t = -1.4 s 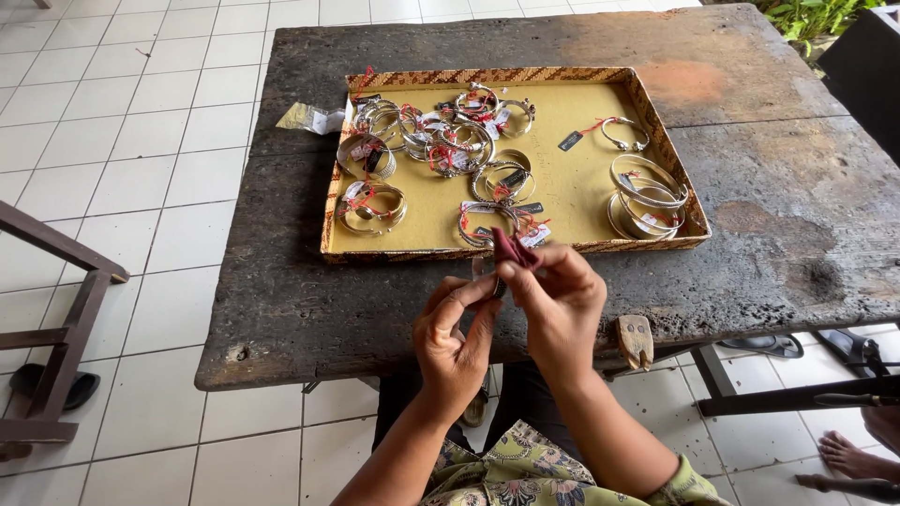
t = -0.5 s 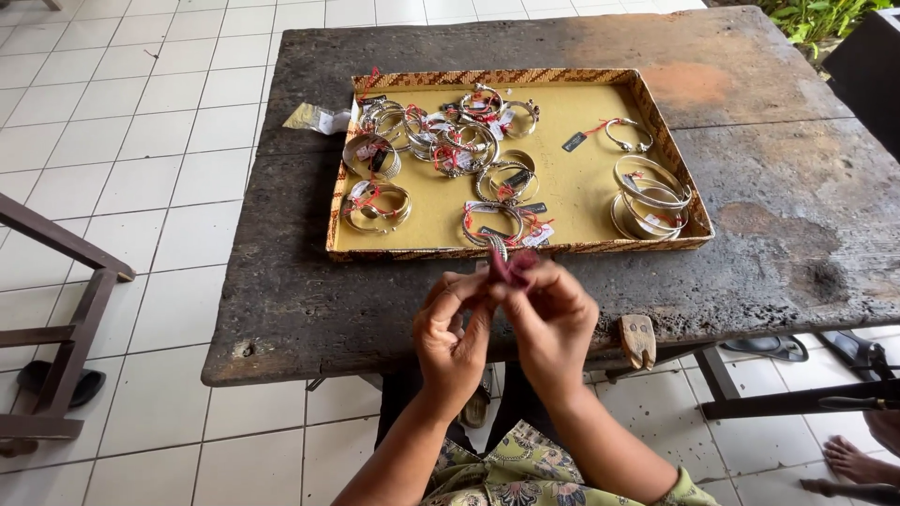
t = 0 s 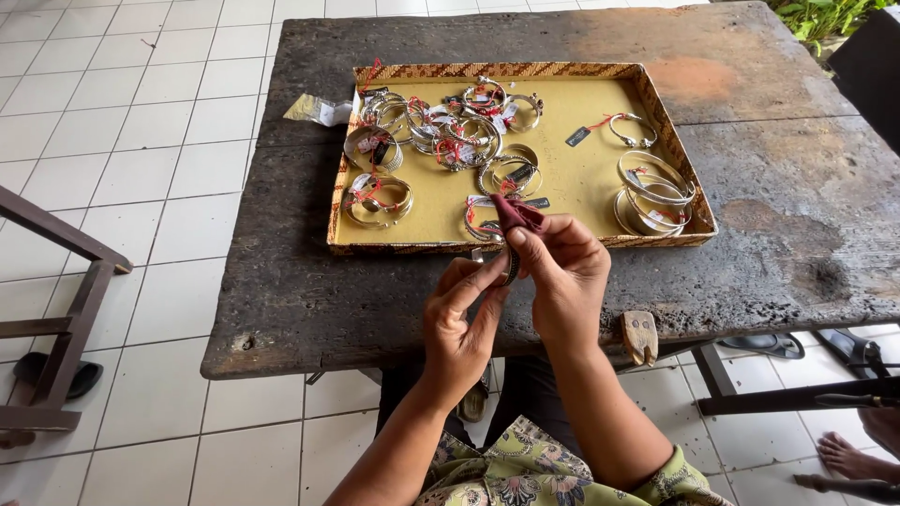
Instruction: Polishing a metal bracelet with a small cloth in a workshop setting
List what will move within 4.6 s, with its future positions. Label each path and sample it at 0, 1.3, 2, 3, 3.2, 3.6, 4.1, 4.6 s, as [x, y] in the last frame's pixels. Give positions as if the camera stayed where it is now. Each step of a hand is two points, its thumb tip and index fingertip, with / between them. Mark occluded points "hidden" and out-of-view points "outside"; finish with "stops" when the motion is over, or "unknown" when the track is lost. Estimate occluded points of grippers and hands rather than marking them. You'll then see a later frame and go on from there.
patterned silver cuff bracelet: [506, 264] [499, 279] [515, 234] [489, 122] [489, 140] [492, 162] [509, 162] [510, 158]
small maroon polishing cloth: [516, 216] [508, 233] [502, 265] [490, 112] [491, 134] [488, 138] [501, 125] [501, 121]
left hand: [503, 285]/[505, 251] [497, 294]/[502, 258] [507, 288]/[517, 267] [508, 152]/[511, 139] [508, 170]/[507, 159] [504, 173]/[506, 158] [514, 180]/[515, 160] [507, 179]/[507, 154]
right hand: [511, 232]/[526, 236] [506, 248]/[516, 257] [501, 287]/[507, 276] [493, 127]/[502, 113] [493, 148]/[498, 140] [494, 149]/[499, 144] [514, 134]/[519, 131] [520, 131]/[517, 124]

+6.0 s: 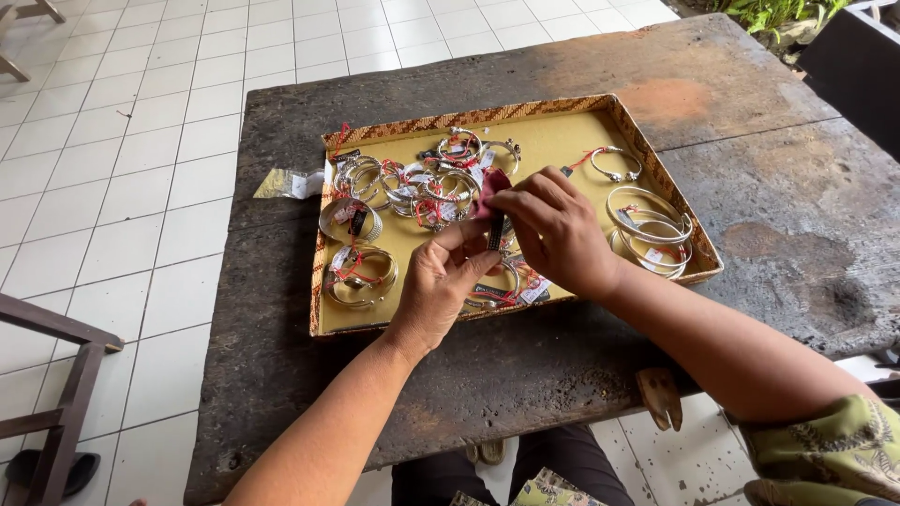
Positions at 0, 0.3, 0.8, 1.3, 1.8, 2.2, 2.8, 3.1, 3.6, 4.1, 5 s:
patterned silver cuff bracelet: [496, 232] [488, 229] [489, 233] [497, 233] [505, 233] [474, 207] [499, 235] [507, 234] [477, 202] [475, 206] [479, 259]
small maroon polishing cloth: [491, 194] [483, 195] [482, 201] [473, 226] [483, 206] [477, 230] [476, 220] [479, 214] [470, 228] [470, 228] [490, 294]
left hand: [504, 252]/[504, 225] [491, 243]/[494, 224] [500, 245]/[497, 232] [488, 240]/[485, 236] [511, 253]/[505, 252] [490, 241]/[483, 241] [502, 245]/[503, 250] [512, 255]/[506, 256] [493, 234]/[495, 238] [494, 238]/[495, 243] [470, 261]/[500, 223]
right hand: [506, 204]/[491, 204] [500, 198]/[486, 199] [503, 204]/[475, 210] [490, 232]/[476, 234] [498, 199]/[501, 203] [488, 233]/[499, 228] [496, 214]/[506, 216] [501, 204]/[510, 209] [491, 222]/[500, 223] [489, 216]/[498, 218] [498, 292]/[490, 278]

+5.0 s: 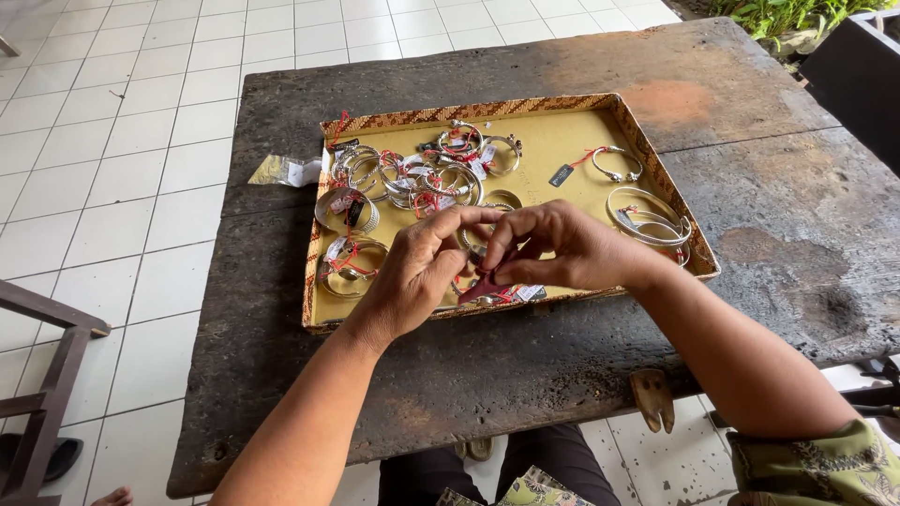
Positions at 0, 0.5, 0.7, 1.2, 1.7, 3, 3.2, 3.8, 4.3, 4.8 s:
patterned silver cuff bracelet: [475, 250] [502, 228] [487, 202] [484, 196] [508, 217] [479, 198] [483, 222] [492, 220] [480, 198] [481, 218]
small maroon polishing cloth: [485, 287] [510, 194] [532, 155] [469, 206] [484, 174] [458, 220] [464, 218] [475, 190] [471, 209] [460, 206]
left hand: [466, 252]/[498, 215] [495, 243]/[498, 242] [480, 228]/[483, 228] [485, 224]/[491, 225] [503, 238]/[507, 228] [490, 226]/[492, 219] [489, 236]/[490, 214] [494, 238]/[496, 213] [486, 226]/[490, 204] [487, 229]/[490, 210]
right hand: [493, 285]/[485, 271] [516, 189]/[513, 181] [544, 148]/[540, 142] [484, 218]/[493, 213] [501, 180]/[513, 180] [482, 225]/[485, 224] [489, 213]/[488, 211] [491, 191]/[493, 186] [476, 229]/[474, 227] [483, 205]/[482, 203]

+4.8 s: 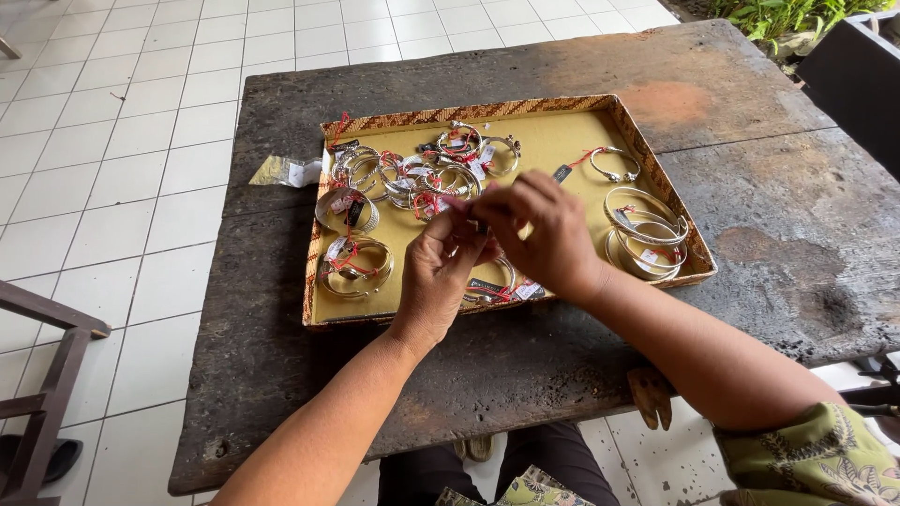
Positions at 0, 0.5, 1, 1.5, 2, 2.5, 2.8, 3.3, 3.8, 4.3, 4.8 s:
patterned silver cuff bracelet: [481, 219] [481, 219] [474, 200] [491, 220] [478, 207] [477, 218] [496, 215] [504, 227] [477, 217] hidden hidden
small maroon polishing cloth: [461, 207] [463, 204] [469, 211] [473, 189] [500, 174] [473, 204] [474, 184] [490, 192] [480, 191] [467, 221] [478, 199]
left hand: [487, 230]/[490, 211] [487, 232]/[491, 214] [486, 231]/[489, 217] [489, 240]/[493, 212] [483, 223]/[488, 212] [489, 232]/[487, 213] [503, 236]/[501, 208] [504, 250]/[502, 220] [484, 226]/[491, 214] [466, 219]/[475, 191] [470, 222]/[478, 200]
right hand: [483, 206]/[482, 204] [484, 211]/[480, 206] [470, 232]/[472, 227] [497, 185]/[496, 177] [512, 177]/[514, 173] [482, 214]/[484, 208] [492, 181]/[497, 176] [504, 191]/[504, 189] [498, 202]/[487, 206] [483, 216]/[470, 224] [496, 200]/[479, 205]

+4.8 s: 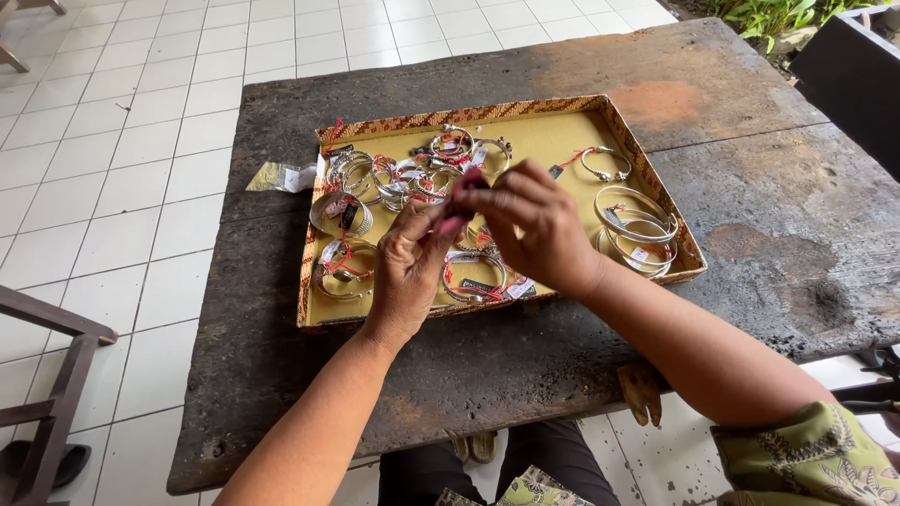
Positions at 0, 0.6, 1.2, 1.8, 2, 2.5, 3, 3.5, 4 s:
patterned silver cuff bracelet: hidden hidden [475, 212] [488, 223] [479, 203] [478, 227] [460, 231] [453, 253] [471, 254]
small maroon polishing cloth: [461, 200] [452, 223] [503, 167] [485, 187] [492, 182] [454, 213] [467, 204] [448, 222] [455, 219]
left hand: [455, 222]/[462, 200] [459, 219]/[473, 204] [463, 227]/[473, 217] [491, 237]/[489, 213] [471, 222]/[471, 197] [443, 212]/[449, 204] [459, 234]/[464, 230] [465, 226]/[469, 226] [492, 244]/[485, 223]
right hand: [479, 200]/[462, 205] [463, 222]/[447, 227] [510, 167]/[498, 157] [495, 184]/[491, 187] [503, 175]/[499, 175] [472, 219]/[473, 209] [467, 200]/[462, 187] [460, 232]/[463, 217] [464, 219]/[459, 208]

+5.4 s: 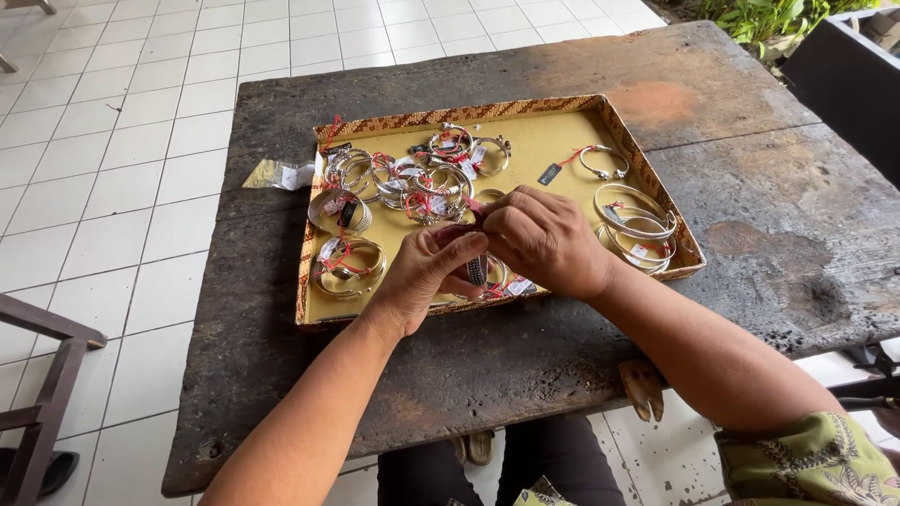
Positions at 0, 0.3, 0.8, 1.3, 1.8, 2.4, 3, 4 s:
patterned silver cuff bracelet: [477, 266] [472, 259] [479, 241] [495, 233] [480, 235] [468, 263] [469, 239] [499, 269]
left hand: [486, 238]/[489, 236] [488, 238]/[489, 225] [511, 282]/[472, 214] [501, 266]/[500, 206] [502, 273]/[477, 202] [484, 246]/[480, 233] [492, 280]/[473, 218] [485, 276]/[506, 242]
right hand: [472, 232]/[483, 233] [472, 221]/[489, 217] [466, 227]/[482, 216] [446, 246]/[458, 228] [442, 237]/[460, 227] [466, 229]/[487, 222] [468, 225]/[481, 210] [466, 268]/[460, 249]

